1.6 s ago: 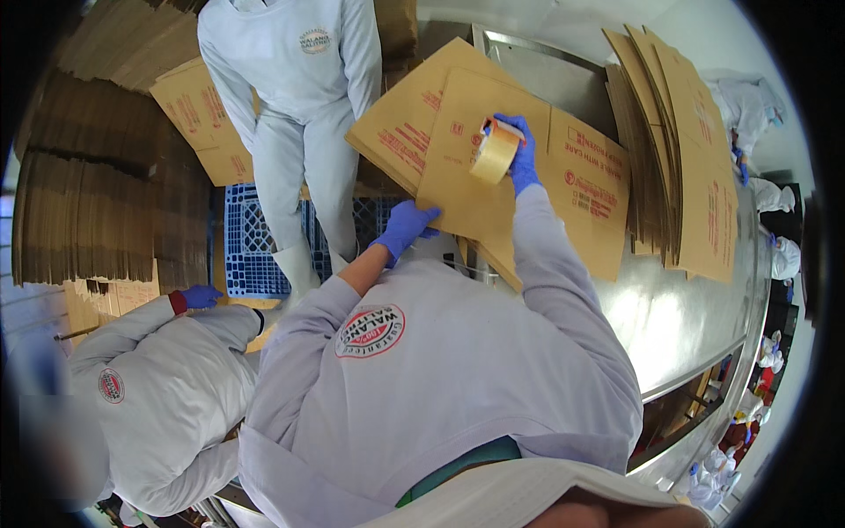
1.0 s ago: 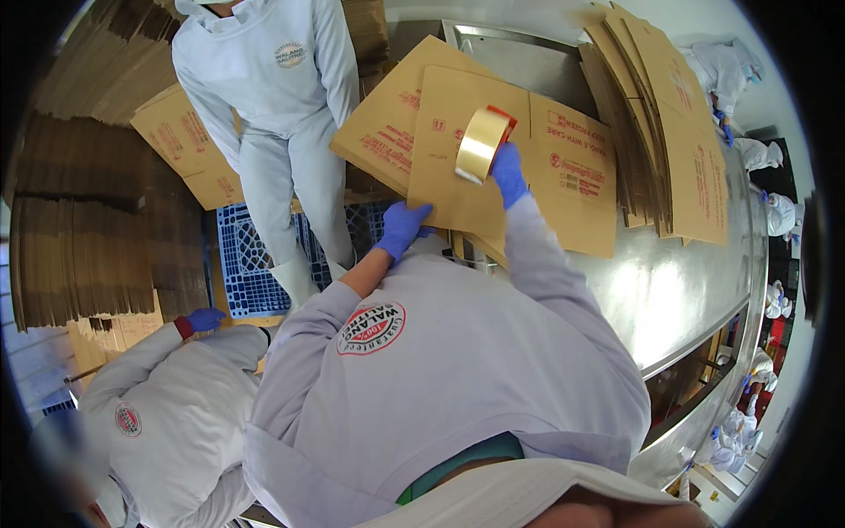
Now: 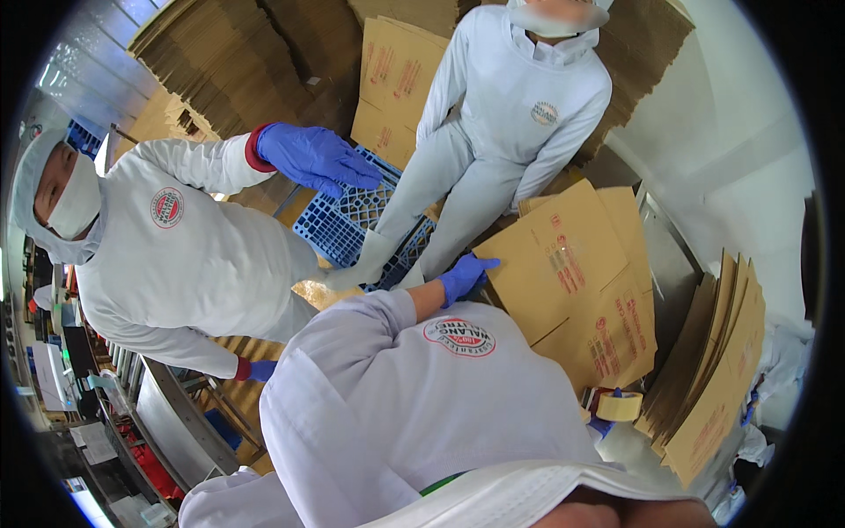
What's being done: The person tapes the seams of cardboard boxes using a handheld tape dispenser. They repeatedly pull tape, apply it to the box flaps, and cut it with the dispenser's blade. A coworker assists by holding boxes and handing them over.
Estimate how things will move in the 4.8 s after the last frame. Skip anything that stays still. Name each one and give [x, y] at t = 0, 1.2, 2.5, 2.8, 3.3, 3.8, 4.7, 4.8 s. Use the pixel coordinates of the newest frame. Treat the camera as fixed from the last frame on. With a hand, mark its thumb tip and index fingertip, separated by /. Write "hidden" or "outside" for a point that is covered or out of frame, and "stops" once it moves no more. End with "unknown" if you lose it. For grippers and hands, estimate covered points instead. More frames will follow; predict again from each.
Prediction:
red tape dispenser with clear tape roll: [614, 405] [663, 482] [597, 360] [589, 367] [579, 382] [580, 419] [583, 386] [583, 388]
flat cardboard box with red print: [581, 297] [750, 365] [729, 371] stops
left hand: [499, 260]/[499, 255] [540, 232]/[549, 235] [533, 330]/[568, 321] [532, 328]/[565, 318] [537, 336]/[573, 325] [529, 243]/[550, 220] [551, 285]/[575, 280] [555, 282]/[573, 277]
right hand: [606, 378]/[614, 379] [675, 477]/[681, 470] [618, 359]/[616, 352] [591, 357]/[595, 354] [584, 376]/[586, 368] [578, 393]/[582, 391] [585, 378]/[588, 374] [583, 379]/[587, 375]

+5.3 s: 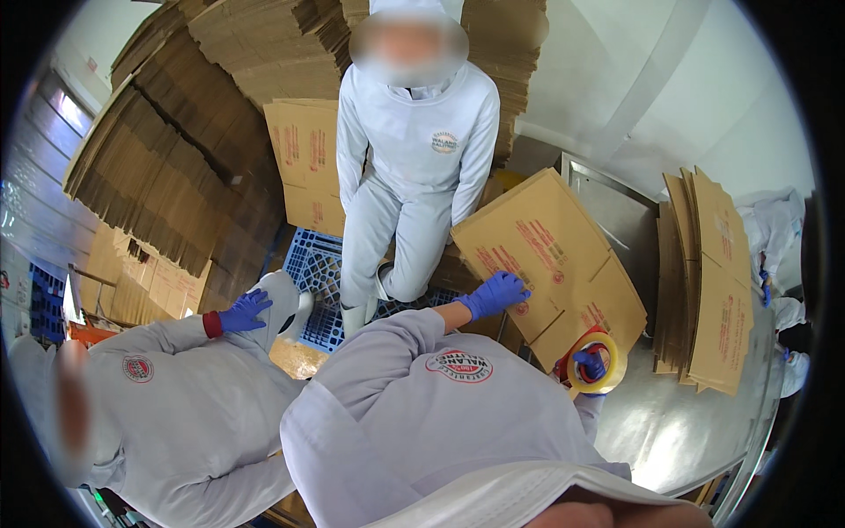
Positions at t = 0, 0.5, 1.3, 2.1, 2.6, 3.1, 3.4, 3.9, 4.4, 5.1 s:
red tape dispenser with clear tape roll: [593, 363] [569, 323] [364, 309] hidden hidden hidden hidden hidden [374, 314] [384, 313]
bundle of flat cardboard boxes: hidden hidden hidden outside outside outside outside outside [680, 184] [580, 298]
left hand: [517, 298]/[527, 293] [551, 312]/[556, 292] [379, 307]/[380, 286] [276, 320]/[281, 299] unknown
right hand: [585, 357]/[587, 351] [579, 320]/[580, 320] [578, 102]/[600, 74] outside outside outside outside outside [704, 237]/[739, 216] [604, 359]/[629, 356]

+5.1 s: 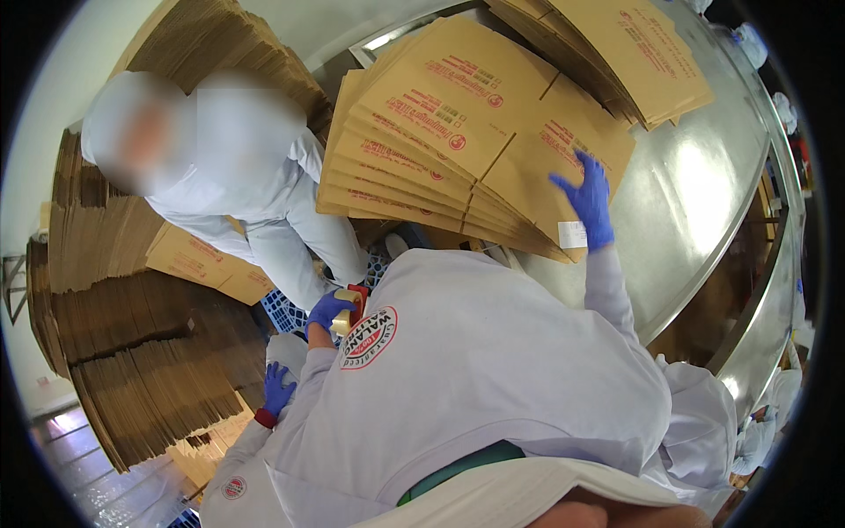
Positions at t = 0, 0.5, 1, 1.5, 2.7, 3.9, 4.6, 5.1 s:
red tape dispenser with clear tape roll: [349, 309] [359, 306] [357, 298] [352, 306] hidden hidden [337, 291] [341, 198]
bundle of flat cardboard boxes: [488, 139] [486, 139] [477, 140] [390, 134] stops
bundle of flat cardboard boxes: [94, 86] [94, 86] [94, 86] [94, 86] [114, 53] outside [515, 120] [516, 113]
left hand: [352, 310]/[352, 301] [361, 301]/[352, 283] [364, 288]/[360, 278] [321, 293]/[321, 290] unknown
right hand: [551, 178]/[575, 153] [599, 165]/[604, 163] [583, 143]/[603, 128] [243, 11]/outside outside outside [626, 200]/[654, 191] [562, 172]/[587, 136]

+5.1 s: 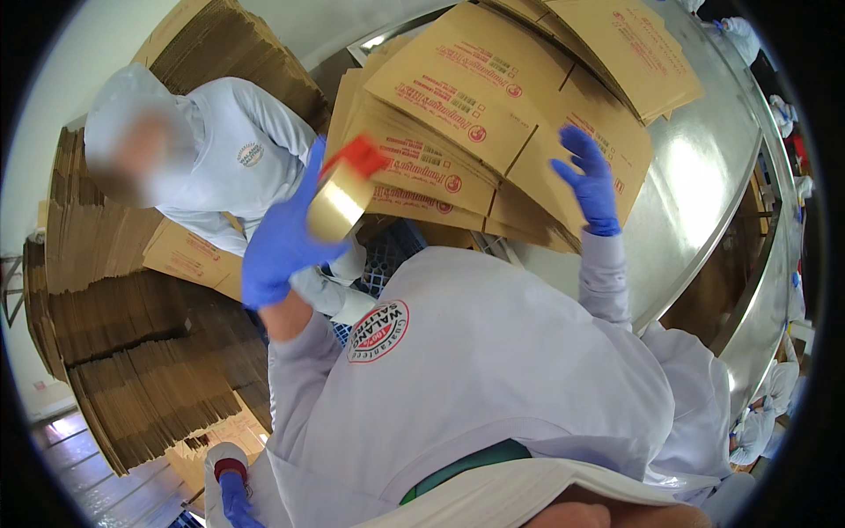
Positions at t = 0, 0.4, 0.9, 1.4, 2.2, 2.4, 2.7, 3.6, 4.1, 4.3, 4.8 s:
red tape dispenser with clear tape roll: [343, 191] [530, 128] [606, 180] [655, 206] [623, 116] [535, 99] [462, 86] [593, 124] [545, 164] [539, 211] [576, 152]
bundle of flat cardboard boxes: [508, 112] [508, 112] [508, 112] [512, 118] [443, 127] [430, 136] [430, 136] [449, 137] stops
flat cardboard box with red print: [515, 106] [515, 106] [515, 106] [520, 110] [445, 126] [433, 130] [432, 130] [449, 129] stops
left hand: [346, 243]/[323, 147] [516, 155]/[510, 57] [506, 95]/[495, 54] [405, 88]/[391, 82] [358, 181]/[300, 154] [400, 201]/[351, 157] [386, 200]/[343, 161] [490, 236]/[473, 158] [498, 233]/[477, 158] [498, 231]/[474, 157] [508, 230]/[481, 157]
right hand: [555, 164]/[578, 129] [565, 187]/[552, 121] [604, 159]/[617, 150] [648, 187]/[662, 185] [587, 91]/[589, 79] [508, 75]/[516, 70] [436, 68]/[447, 75] [584, 92]/[584, 79] [559, 133]/[550, 131] [555, 170]/[545, 170] [557, 142]/[557, 130]

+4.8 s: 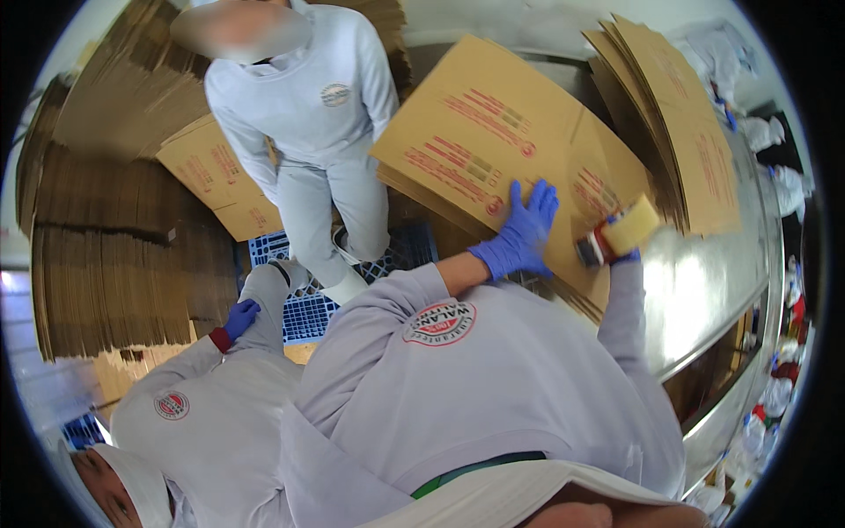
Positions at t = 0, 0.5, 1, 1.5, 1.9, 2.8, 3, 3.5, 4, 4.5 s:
red tape dispenser with clear tape roll: [621, 232] [686, 297] [720, 367] [630, 246] [556, 173] [602, 208] [582, 165] [535, 152] [548, 137] [572, 187]
flat cardboard box with red print: [522, 156] [529, 167] [525, 79] [525, 156] [521, 165] [563, 171] [567, 172] [567, 168] [567, 168] [573, 172]
left hand: [549, 272]/[556, 200] [470, 200]/[490, 165] outside [460, 153]/[427, 99] [450, 187]/[408, 126] [471, 198]/[437, 157] [489, 234]/[463, 163] [504, 242]/[479, 180] [501, 241]/[478, 178] [488, 233]/[488, 179]
right hand: [609, 217]/[613, 207] [704, 289]/[702, 282] [737, 341]/[735, 324] [630, 224]/[638, 212] [541, 154]/[551, 135] [595, 176]/[612, 164] [572, 134]/[592, 122] [551, 119]/[539, 121] [559, 119]/[541, 115] [561, 171]/[563, 162]

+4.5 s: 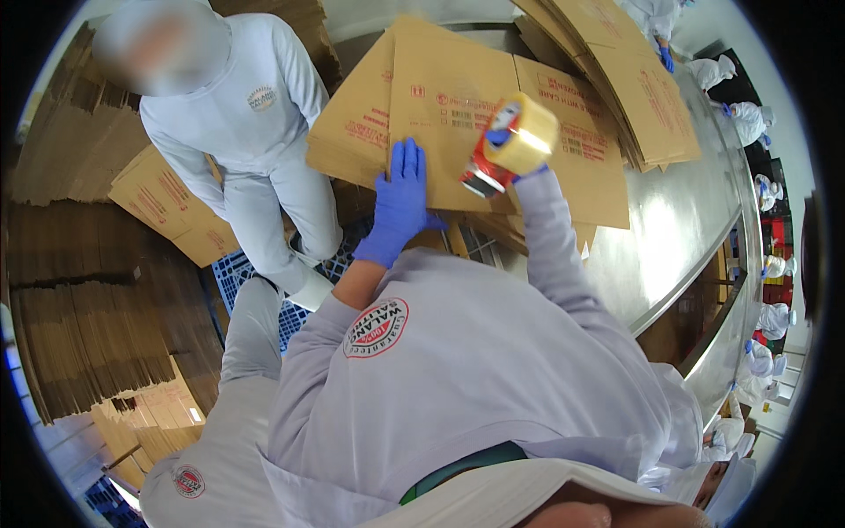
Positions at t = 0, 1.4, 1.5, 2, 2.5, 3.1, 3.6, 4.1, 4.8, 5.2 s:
red tape dispenser with clear tape roll: [512, 143] [619, 210] [593, 166] [549, 168] [570, 159] [652, 268] [687, 367] [652, 286] [622, 183] [618, 126]
flat cardboard box with red print: [508, 125] [660, 97] stops
flat cardboard box with red print: [363, 112] [363, 112] [363, 112] [363, 112] [363, 112] [487, 131] [542, 92] [491, 168] [447, 170] [477, 155]
left hand: [435, 206]/[422, 151] [501, 210]/[511, 129] [490, 239]/[500, 161] [497, 232]/[496, 163] [502, 231]/[499, 162] [434, 200]/[453, 155] [528, 14]/outside [379, 129]/[362, 87] [298, 141]/[287, 129] [329, 128]/[318, 120]
right hand: [498, 129]/[498, 120] [625, 193]/[627, 181] [595, 141]/[603, 130] [570, 146]/[563, 141] [554, 158]/[561, 150] [656, 244]/[654, 239] [704, 347]/[701, 330] [656, 267]/[639, 259] [622, 157]/[613, 146] [614, 112]/[607, 108]

